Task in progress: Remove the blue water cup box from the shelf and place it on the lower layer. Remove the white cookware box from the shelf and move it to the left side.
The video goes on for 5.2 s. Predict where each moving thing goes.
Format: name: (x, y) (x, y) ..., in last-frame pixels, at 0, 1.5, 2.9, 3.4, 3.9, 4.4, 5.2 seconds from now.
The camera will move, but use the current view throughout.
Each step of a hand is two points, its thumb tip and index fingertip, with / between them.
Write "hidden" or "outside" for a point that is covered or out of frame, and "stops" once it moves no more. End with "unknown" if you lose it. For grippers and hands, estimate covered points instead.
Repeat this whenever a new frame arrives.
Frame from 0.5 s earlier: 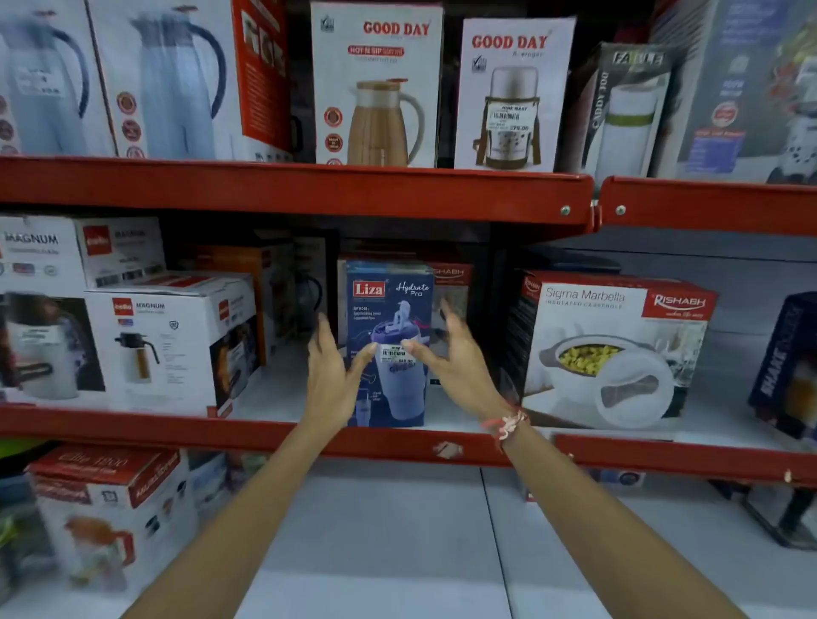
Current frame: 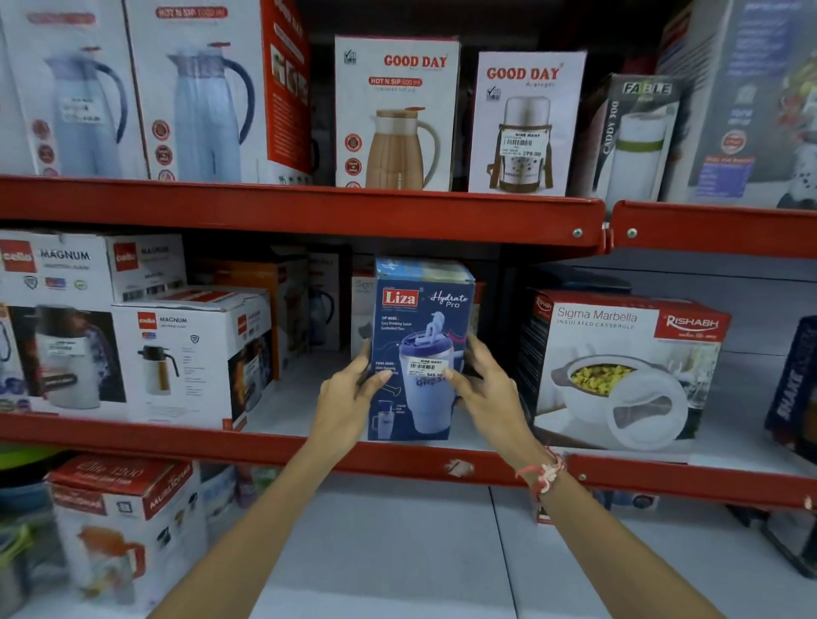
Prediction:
blue Liza water cup box: (419, 352) (519, 595) (506, 577) stops
white Rishabh casserole box: (625, 375) (625, 375) (625, 375) (621, 376) (629, 380) (574, 384) (423, 355)
left hand: (386, 373)/(377, 340) outside/(474, 607) (540, 406)/(511, 377) (563, 370)/(539, 347) (553, 377)/(541, 346) (476, 374)/(480, 345) (353, 355)/(356, 324)
right hand: (443, 371)/(458, 329) outside/(571, 602) (664, 417)/(664, 394) (674, 386)/(679, 360) (698, 389)/(708, 341) (678, 393)/(677, 330) (479, 370)/(502, 326)

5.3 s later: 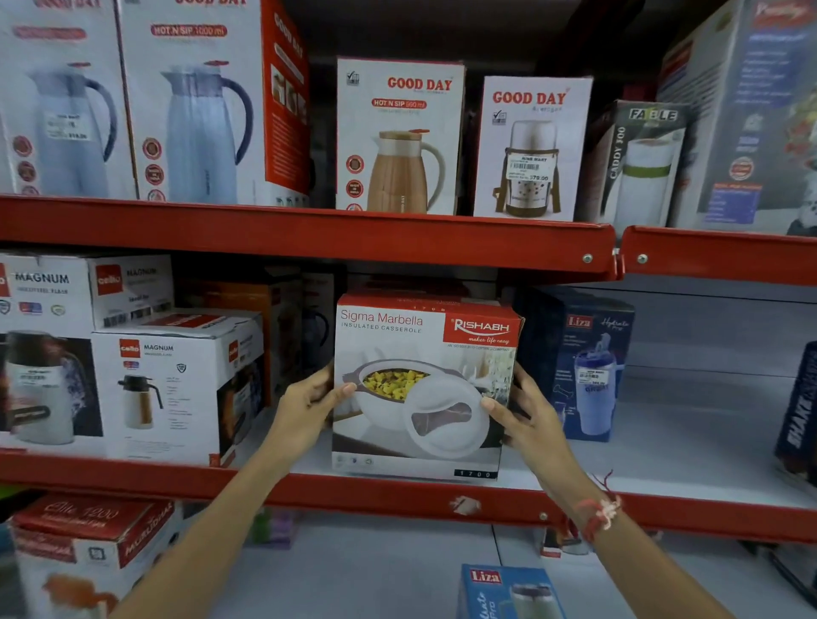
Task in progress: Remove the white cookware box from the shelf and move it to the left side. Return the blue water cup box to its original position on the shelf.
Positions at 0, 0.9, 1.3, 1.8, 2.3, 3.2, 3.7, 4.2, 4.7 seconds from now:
blue Liza water cup box: (511, 597) (511, 597) (511, 597) (511, 597) outside (647, 457) (654, 404) (636, 406) (635, 409)
left hand: (353, 386)/(356, 359) (347, 400)/(332, 378) (368, 474)/(367, 453) outside outside (613, 454)/(593, 387) (624, 405)/(607, 365) (607, 404)/(605, 369) (613, 405)/(597, 370)
right hand: (482, 403)/(504, 357) (480, 416)/(508, 369) (550, 498)/(541, 478) outside outside/(606, 600) (711, 470)/(718, 371) (698, 410)/(704, 347) (667, 407)/(675, 357) (670, 404)/(676, 355)

